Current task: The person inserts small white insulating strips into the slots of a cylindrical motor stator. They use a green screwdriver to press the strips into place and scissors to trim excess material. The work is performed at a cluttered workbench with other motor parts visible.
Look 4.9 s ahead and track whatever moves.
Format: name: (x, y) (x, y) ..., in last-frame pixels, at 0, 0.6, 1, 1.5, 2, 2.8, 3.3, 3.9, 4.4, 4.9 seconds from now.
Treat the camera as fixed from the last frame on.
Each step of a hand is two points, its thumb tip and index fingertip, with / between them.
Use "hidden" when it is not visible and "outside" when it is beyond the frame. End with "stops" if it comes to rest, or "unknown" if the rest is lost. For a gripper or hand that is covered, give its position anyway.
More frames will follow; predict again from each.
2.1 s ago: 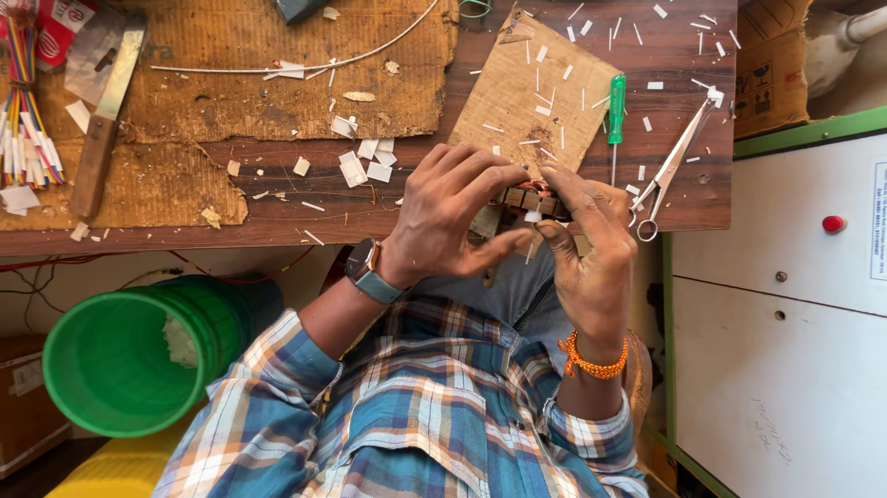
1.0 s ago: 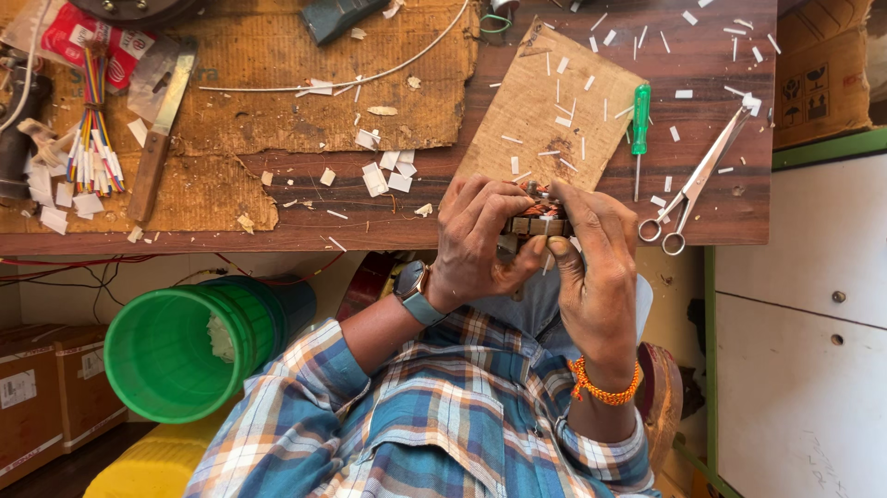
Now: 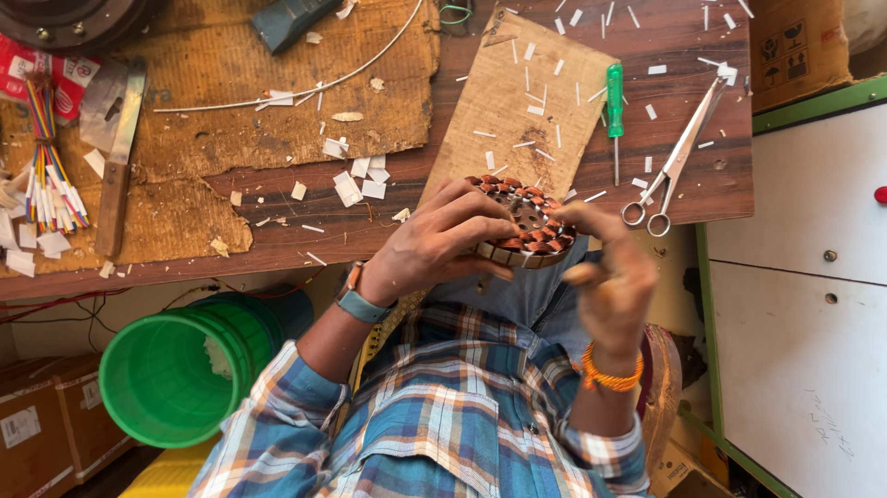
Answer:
copper-wound motor stator with shaft: (518, 221) (536, 147) (529, 176) (543, 176) (544, 176) (542, 177) (542, 176) (544, 174) stops
green-handled screwdriver: (614, 115) (687, 117) (708, 209) (682, 204) (658, 199) (676, 205) (663, 255) (615, 277) (658, 264) (673, 268)
left hand: (505, 284)/(518, 229) (534, 186)/(529, 126) (523, 223)/(527, 151) (553, 220)/(557, 156) (568, 217)/(574, 170) (560, 221)/(567, 173) (562, 223)/(572, 176) (560, 220)/(570, 179) (569, 219)/(574, 181) (552, 226)/(557, 177)
right hand: (561, 270)/(570, 205) (647, 131)/(669, 91) (703, 211)/(687, 184) (639, 196)/(640, 186) (617, 190)/(638, 155) (642, 195)/(652, 170) (632, 246)/(648, 218) (584, 253)/(590, 225) (618, 250)/(625, 223) (643, 254)/(644, 230)

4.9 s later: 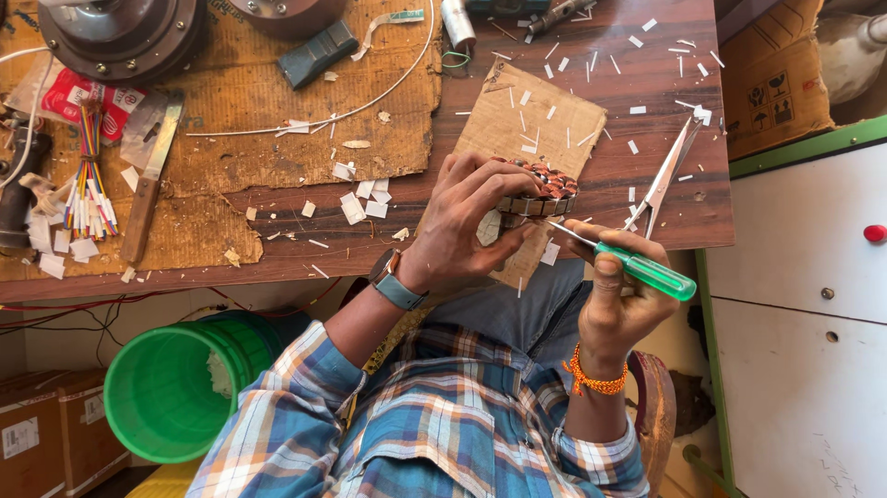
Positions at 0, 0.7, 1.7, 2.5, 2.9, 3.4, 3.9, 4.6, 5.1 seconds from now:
copper-wound motor stator with shaft: (528, 191) (530, 191) (517, 185) (516, 179) (515, 181) (500, 180) stops
green-handled screwdriver: (628, 261) (660, 266) (623, 254) (572, 263) (638, 178) (535, 130) stops
white insulating paper piece: (352, 209) (352, 209) (352, 209) (352, 209) (352, 209) (352, 209) (337, 198) (330, 194) (320, 189)
left hand: (529, 229)/(531, 185) (528, 229)/(546, 186) (514, 221)/(546, 162) (523, 200)/(553, 167) (519, 206)/(534, 164) (335, 175)/(318, 164) (340, 195)/(322, 181) (330, 198)/(305, 176) (313, 187)/(289, 142)
right hand: (605, 251)/(609, 233) (638, 259)/(640, 236) (598, 242)/(603, 218) (554, 243)/(563, 225) (622, 173)/(630, 183) (672, 207)/(655, 199) (682, 238)/(667, 228) (672, 248)/(659, 242) (681, 254)/(669, 248)

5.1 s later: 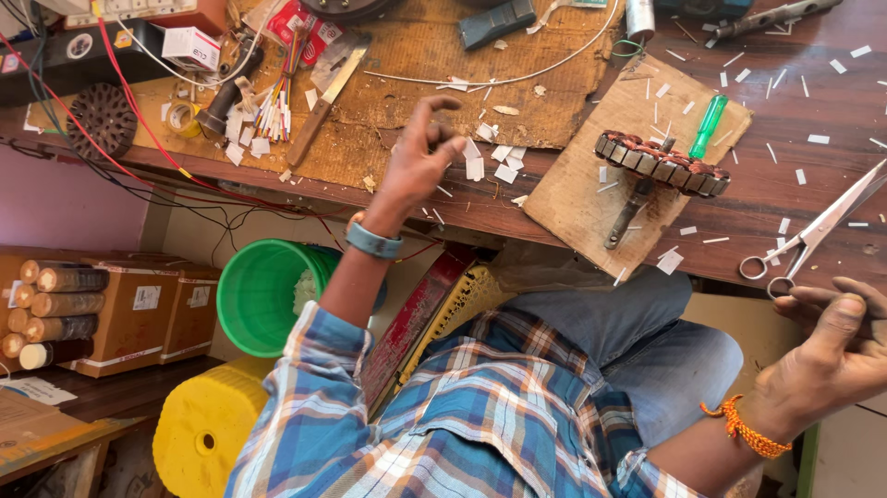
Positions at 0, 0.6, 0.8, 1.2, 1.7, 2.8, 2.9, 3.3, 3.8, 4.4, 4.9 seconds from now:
steel scissors: (814, 232) (814, 232) (814, 232) (814, 232) (814, 232) (812, 232) (808, 234) (780, 271) (694, 331) (628, 351) (618, 338)
white insulating paper piece: (468, 147) (569, 287) (605, 297) (619, 298) (637, 212) (602, 142) (590, 149) (626, 243) (672, 291) (652, 296) (645, 287)
left hand: (468, 140)/(460, 96) (562, 271)/(575, 258) (570, 274)/(572, 266) (617, 306)/(630, 289) (642, 217)/(638, 203) (623, 152)/(605, 141) (608, 156)/(589, 138) (638, 259)/(640, 245) (665, 290)/(683, 283) (656, 285)/(661, 281) (649, 276)/(653, 272)
right hand: (844, 302)/(827, 295) (583, 291)/(588, 283) (613, 295)/(628, 299) (637, 316)/(652, 305) (731, 253)/(751, 252) (754, 249)/(806, 269) (742, 262)/(788, 274) (753, 318)/(823, 284) (633, 361)/(640, 340) (581, 422)/(574, 349) (576, 408)/(570, 344)

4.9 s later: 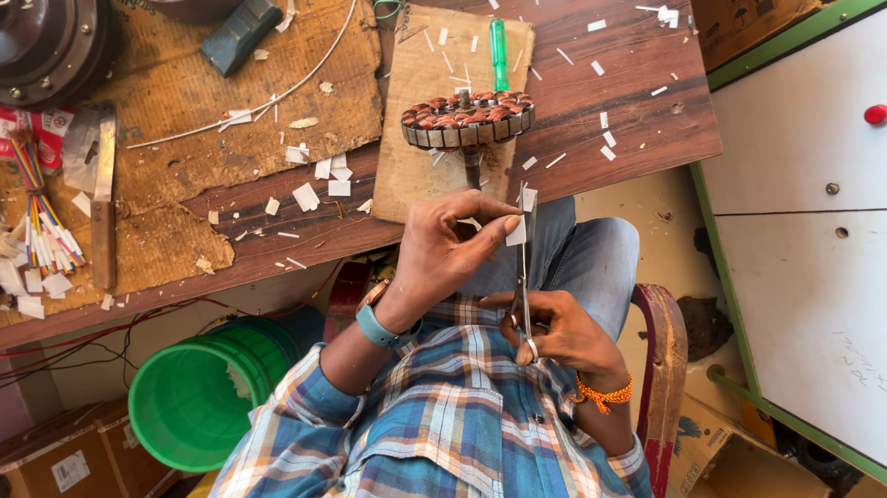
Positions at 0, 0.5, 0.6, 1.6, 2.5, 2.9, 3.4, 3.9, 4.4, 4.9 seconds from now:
steel scissors: (523, 279) (520, 278) (521, 279) (631, 267) (647, 309) (600, 278) (531, 307) (525, 299) (535, 284) (511, 293)
white insulating paper piece: (516, 231) (512, 229) (512, 229) hidden hidden (549, 260) (520, 249) (509, 250) (503, 213) (501, 229)
left hand: (512, 221)/(515, 214) (505, 221)/(510, 212) (505, 220)/(509, 213) (535, 286)/(581, 243) (550, 277)/(565, 277) (542, 249)/(545, 241) (519, 240)/(516, 237) (508, 237)/(504, 235) (496, 219)/(501, 190) (489, 226)/(496, 218)
right hand: (513, 366)/(488, 304) (513, 363)/(489, 306) (512, 362)/(490, 307) (545, 289)/(549, 265) (559, 271)/(573, 271) (536, 324)/(534, 282) (522, 385)/(496, 322) (517, 379)/(503, 333) (508, 357)/(502, 293) (498, 368)/(492, 323)

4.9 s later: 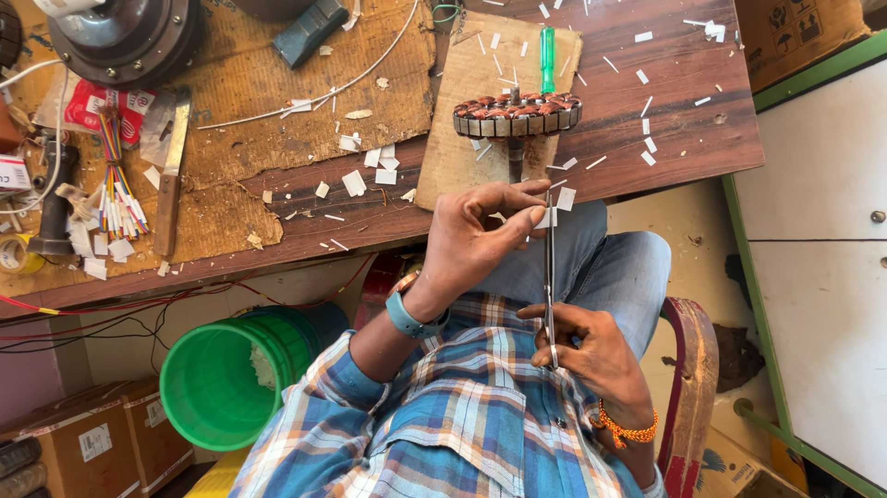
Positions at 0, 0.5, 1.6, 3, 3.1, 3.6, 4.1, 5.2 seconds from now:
steel scissors: (549, 286) (622, 259) (620, 119) stops
white insulating paper piece: (546, 217) (527, 193) (560, 229) hidden hidden (573, 227) hidden hidden
left hand: (535, 213)/(541, 207) (518, 195)/(524, 191) (551, 225)/(558, 220) (569, 213)/(573, 194) (562, 210)/(571, 193) (570, 226)/(573, 221) (557, 228)/(557, 222) (545, 268)/(545, 256)
right hand: (529, 362)/(524, 318) (598, 318)/(589, 285) (567, 232)/(567, 226) (588, 198)/(596, 185) (585, 199)/(595, 192) (576, 232)/(587, 222) (582, 217)/(582, 207) (564, 256)/(557, 254)

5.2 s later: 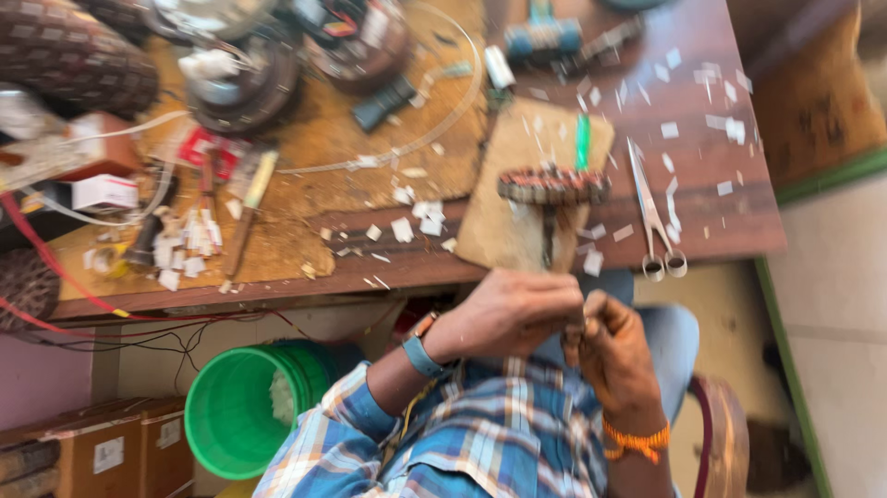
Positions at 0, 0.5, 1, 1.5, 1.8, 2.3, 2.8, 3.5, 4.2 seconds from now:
copper-wound motor stator with shaft: (552, 187) (564, 189) (566, 202) (564, 188) (554, 195) (562, 194) (566, 184) (558, 185) (580, 202)
white insulating paper piece: hidden (687, 336) (635, 244) (591, 202) (577, 200) (599, 205) (594, 202) (580, 193) (599, 215)
left hand: (573, 331)/(574, 319) (575, 214)/(608, 159) (578, 221)/(586, 141) (573, 213)/(587, 166) (567, 211)/(582, 174) (571, 216)/(582, 175) (577, 211)/(587, 169) (579, 207)/(584, 159) (588, 221)/(597, 187)
right hand: (593, 323)/(586, 320) (693, 344)/(694, 333) (645, 242)/(664, 242) (599, 197)/(599, 193) (592, 204)/(588, 188) (604, 201)/(612, 195) (601, 204)/(607, 194) (595, 204)/(592, 186) (609, 224)/(613, 211)

